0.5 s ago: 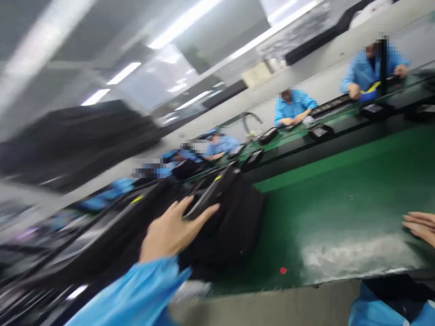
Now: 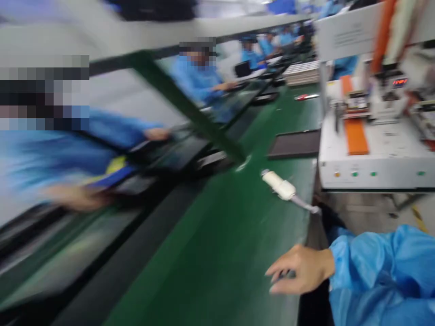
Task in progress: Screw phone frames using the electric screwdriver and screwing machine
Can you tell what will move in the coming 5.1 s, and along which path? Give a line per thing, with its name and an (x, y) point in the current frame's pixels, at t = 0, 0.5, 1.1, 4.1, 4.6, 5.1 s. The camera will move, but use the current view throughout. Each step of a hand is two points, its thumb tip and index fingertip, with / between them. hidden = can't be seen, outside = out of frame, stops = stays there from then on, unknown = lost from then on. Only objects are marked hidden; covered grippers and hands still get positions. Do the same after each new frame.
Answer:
phone frame with white battery: hidden hidden hidden (257, 228) (185, 299) (248, 325)
phone frame with white battery: hidden (434, 114) hidden outside (288, 227) (267, 249)
right hand: (271, 300)/(265, 279) (412, 153)/(408, 150) (291, 177)/(290, 174) outside (306, 235)/(301, 229) (292, 224)/(291, 219)

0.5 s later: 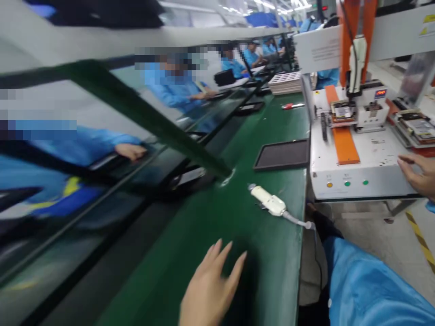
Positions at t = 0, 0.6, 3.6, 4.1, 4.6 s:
phone frame with white battery: hidden hidden (245, 259) outside outside
phone frame with white battery: (417, 125) hidden (423, 116) (281, 256) (257, 283)
left hand: (243, 256)/(236, 243) (230, 204)/(228, 203) (251, 276)/(250, 249) outside outside
right hand: (401, 162)/(396, 159) (281, 193)/(280, 189) outside (302, 265)/(295, 256) (285, 255)/(283, 247)

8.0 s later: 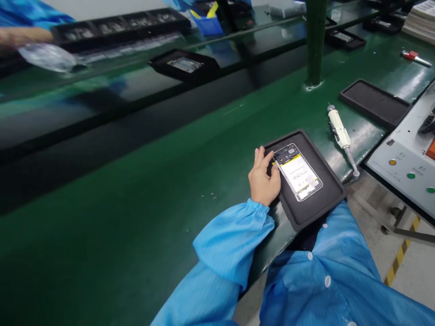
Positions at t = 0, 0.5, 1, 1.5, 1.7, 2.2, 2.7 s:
black foam tray: (303, 178) (303, 178) (303, 178) (303, 178) (292, 184) (279, 214) hidden
phone frame with white battery: (298, 172) (298, 172) (296, 162) (303, 167) (297, 170) (277, 190) hidden
left hand: (274, 166)/(274, 151) (270, 165)/(269, 150) (268, 166)/(267, 150) (285, 195)/(267, 179) (287, 209)/(268, 191) (215, 274)/(222, 217) outside

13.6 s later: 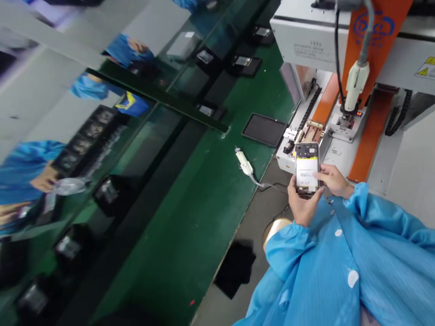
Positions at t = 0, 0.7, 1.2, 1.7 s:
phone frame with white battery: (307, 168) (226, 162) (233, 142) (252, 133)
left hand: (317, 187)/(295, 175) (215, 173)/(228, 171) (235, 173)/(238, 173) (246, 151)/(250, 152)
right hand: (308, 175)/(305, 170) (224, 156)/(228, 159) (228, 141)/(233, 139) (256, 130)/(265, 123)

